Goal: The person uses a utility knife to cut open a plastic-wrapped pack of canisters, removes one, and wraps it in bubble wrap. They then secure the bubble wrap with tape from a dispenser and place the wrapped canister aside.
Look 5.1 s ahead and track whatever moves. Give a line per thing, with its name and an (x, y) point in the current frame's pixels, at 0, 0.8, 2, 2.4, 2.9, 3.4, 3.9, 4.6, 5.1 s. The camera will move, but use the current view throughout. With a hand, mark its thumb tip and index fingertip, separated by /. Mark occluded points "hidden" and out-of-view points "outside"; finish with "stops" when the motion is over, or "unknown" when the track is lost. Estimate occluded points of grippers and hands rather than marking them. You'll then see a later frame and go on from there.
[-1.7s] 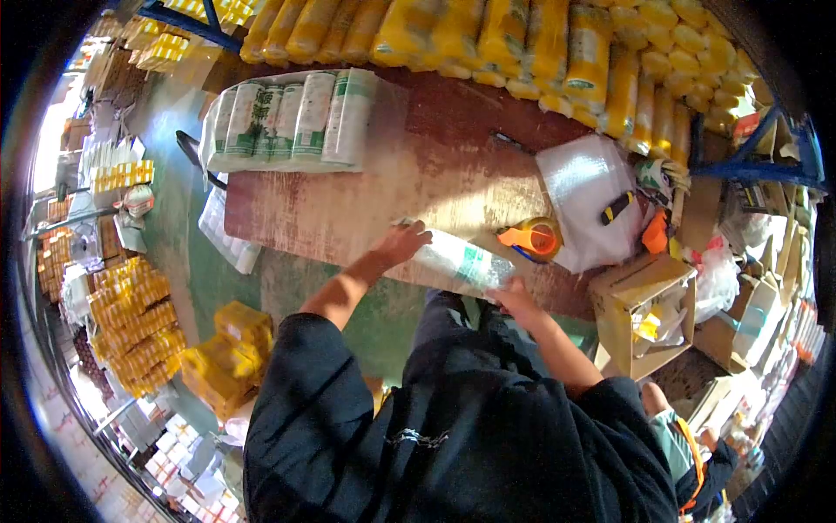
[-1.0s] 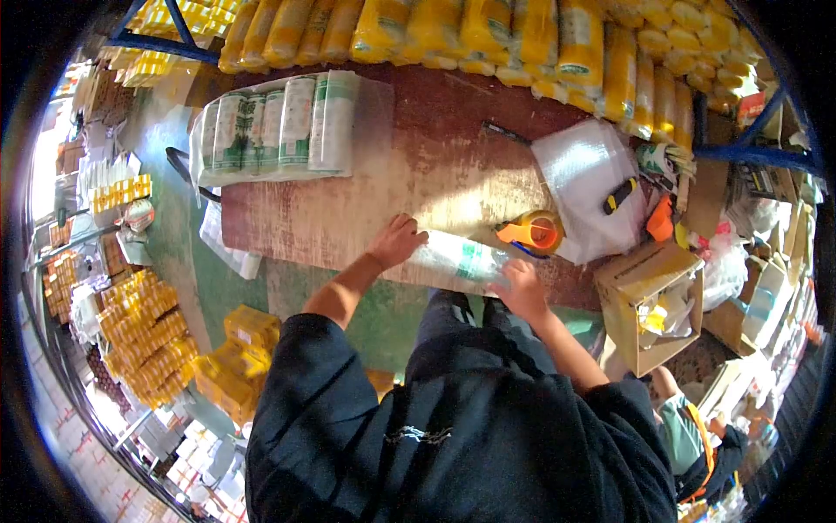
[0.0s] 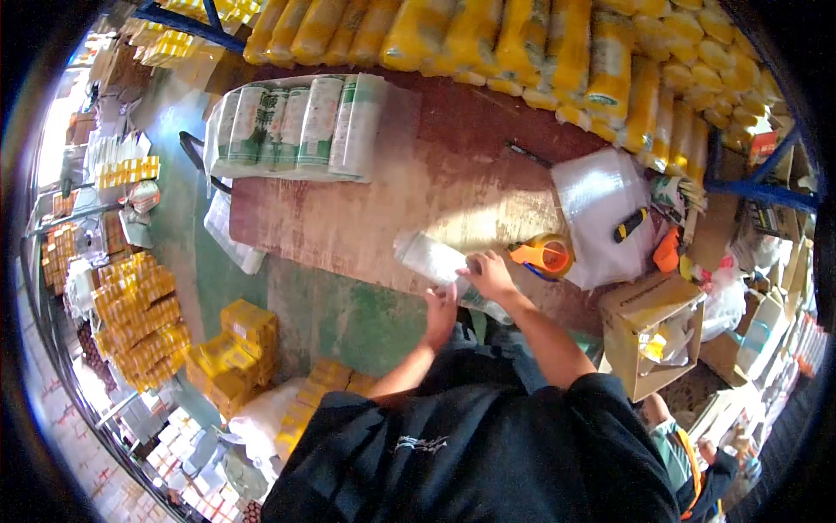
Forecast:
bubble-wrapped canister: (448, 267) (441, 251) (420, 261) (426, 259) (422, 264) (426, 260) (424, 260) (427, 263) (430, 258)
orange and blue tape dispenser: (543, 256) (541, 256) (484, 239) (492, 249) (483, 236) (492, 241) (486, 239) stops
left hand: (450, 282)/(454, 292) (458, 260)/(446, 219) (457, 259)/(431, 218) (457, 264)/(441, 223) (455, 262)/(434, 218) (459, 263)/(444, 215) (461, 264)/(453, 215) (465, 261)/(438, 218) (469, 259)/(445, 225)
right hand: (461, 272)/(472, 257) (533, 273)/(546, 261) (468, 236)/(489, 251) (479, 243)/(494, 261) (462, 225)/(484, 247) (471, 232)/(496, 249) (473, 234)/(496, 249) (469, 232)/(488, 253) (472, 237)/(492, 258)

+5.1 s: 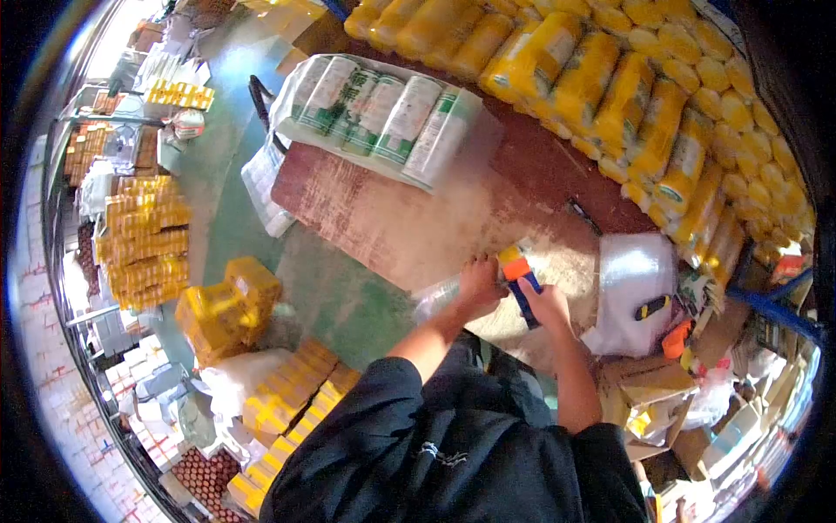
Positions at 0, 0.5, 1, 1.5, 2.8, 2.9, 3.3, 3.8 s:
bubble-wrapped canister: (470, 285) (477, 284) (471, 283) (474, 279) (481, 280) (493, 273) (516, 266) (514, 272)
orange and blue tape dispenser: (524, 286) (524, 292) (523, 288) (527, 289) (546, 304) (553, 315) (534, 310) (507, 298)
left hand: (506, 298)/(493, 258) (506, 293)/(494, 253) (500, 287)/(486, 252) (501, 285)/(496, 241) (516, 278)/(508, 236) (525, 277)/(519, 233) (499, 299)/(485, 273) (490, 301)/(475, 276)
right hand: (520, 280)/(530, 304) (523, 284)/(534, 305) (521, 283)/(534, 303) (524, 282)/(535, 302) (543, 298)/(554, 313) (548, 318)/(555, 324) (531, 311)/(537, 322) (499, 285)/(513, 305)

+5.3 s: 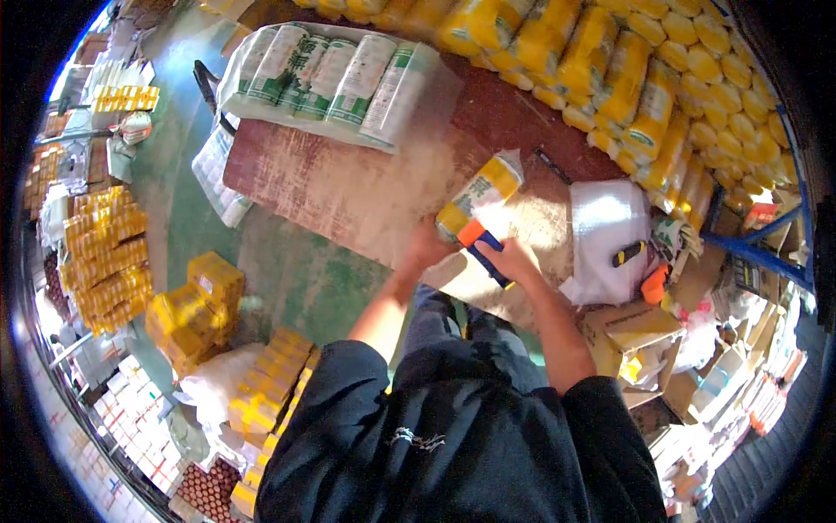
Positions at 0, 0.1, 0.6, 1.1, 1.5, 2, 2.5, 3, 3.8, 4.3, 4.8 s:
bubble-wrapped canister: (475, 199) (477, 196) (473, 194) (464, 196) (462, 190) (465, 196) (460, 194) (474, 246) (481, 260) (500, 264) (496, 273)
orange and blue tape dispenser: (485, 250) (479, 246) (481, 247) (475, 246) (473, 245) (482, 246) (515, 249) (559, 247) (569, 259) stops
left hand: (459, 248)/(434, 206) (463, 251)/(435, 209) (464, 245)/(433, 206) (453, 247)/(429, 211) (456, 250)/(429, 200) (458, 243)/(430, 212) (457, 235)/(420, 202) (456, 213)/(488, 222) (438, 229)/(431, 214) (469, 254)/(467, 252) (490, 299)/(485, 297)
right hand: (478, 248)/(494, 262) (472, 242)/(487, 257) (475, 245)/(492, 262) (466, 244)/(487, 258) (464, 242)/(487, 254) (471, 237)/(492, 241) (500, 237)/(513, 246) (549, 264)/(563, 248) (483, 297)/(486, 284) (521, 271)/(535, 264) (502, 256)/(511, 248)

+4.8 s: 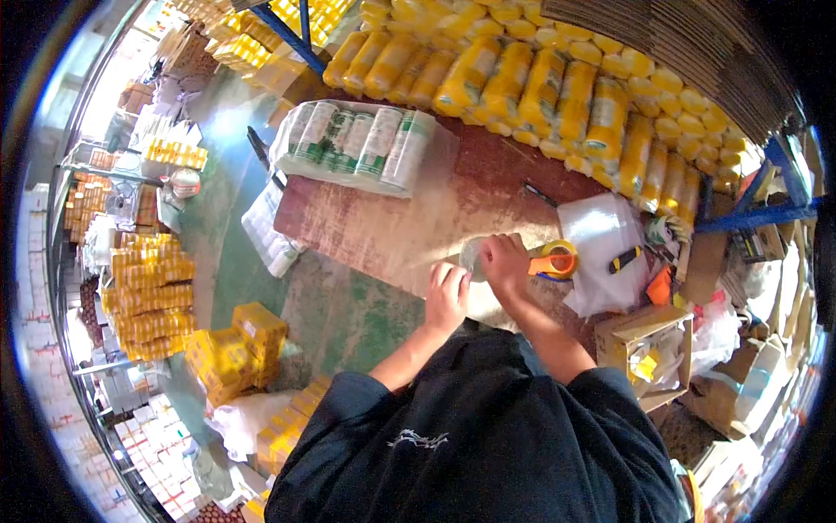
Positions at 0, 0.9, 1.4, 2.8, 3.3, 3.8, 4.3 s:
bubble-wrapped canister: (475, 260) (478, 270) (475, 268) (483, 256) (484, 254) (483, 237) (465, 218)
orange and blue tape dispenser: (554, 260) (554, 260) (554, 260) (507, 261) (519, 262) (511, 265) (491, 254)
left hand: (468, 275)/(465, 274) (487, 262)/(467, 223) (469, 267)/(468, 258) (505, 270)/(479, 238) (486, 240)/(482, 237) (476, 221)/(471, 220) (478, 202)/(474, 188)
right hand: (482, 251)/(489, 245) (474, 278)/(490, 250) (481, 265)/(496, 256) (500, 257)/(530, 265) (519, 262)/(536, 277) (512, 267)/(520, 282) (490, 258)/(497, 271)

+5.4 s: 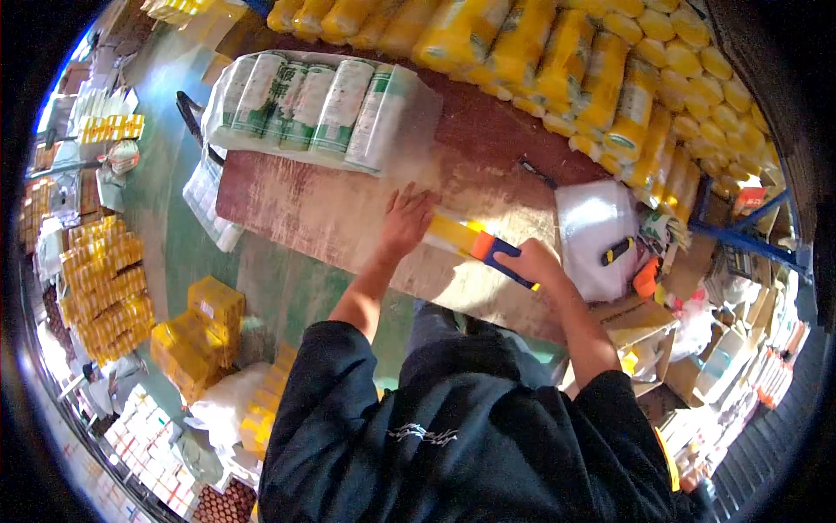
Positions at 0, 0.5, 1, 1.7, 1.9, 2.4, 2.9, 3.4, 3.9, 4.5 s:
bubble-wrapped canister: (444, 231) (460, 227) (504, 260) (463, 251) (449, 240) (443, 241) (472, 253) (474, 246) (519, 279) (519, 286)
orange and blue tape dispenser: (500, 256) (514, 262) (525, 272) (512, 270) (491, 259) (489, 258) (511, 268) (529, 277) (528, 278) (525, 272)
left hand: (430, 214)/(433, 193) (487, 262)/(505, 227) (490, 277)/(517, 233) (463, 262)/(450, 208) (452, 252)/(436, 211) (427, 247)/(426, 211) (461, 271)/(467, 220) (486, 265)/(502, 238) (504, 292)/(519, 244) (514, 268)/(507, 238)
right hand: (497, 258)/(520, 264) (518, 266)/(531, 271) (536, 280)/(541, 291) (521, 285)/(531, 290) (489, 268)/(513, 264) (483, 265)/(508, 262) (511, 274)/(529, 278) (536, 281)/(549, 281) (548, 296)/(552, 294) (532, 286)/(550, 285)

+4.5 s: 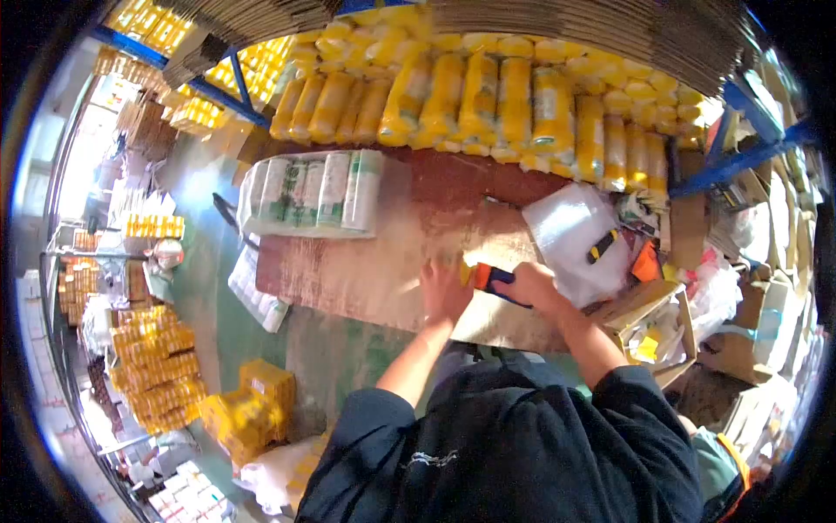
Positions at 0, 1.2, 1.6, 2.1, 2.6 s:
bubble-wrapped canister: (456, 275) (596, 158) (580, 123) (570, 119) (570, 119)
orange and blue tape dispenser: (498, 282) (527, 282) stops
white and green canister: (333, 190) (333, 190) (333, 190) (333, 186) (291, 195)
bubble wrap sheet: (576, 242) (576, 242) (576, 242) (575, 241) (567, 219)
left hand: (474, 274)/(459, 251) (495, 241)/(496, 229) (391, 250)/(392, 249) (346, 187)/(328, 192) (275, 199)/(290, 194)
right hand: (495, 286)/(519, 285) (580, 178)/(585, 180) (585, 122)/(602, 123) (559, 216)/(577, 223) (589, 219)/(587, 220)

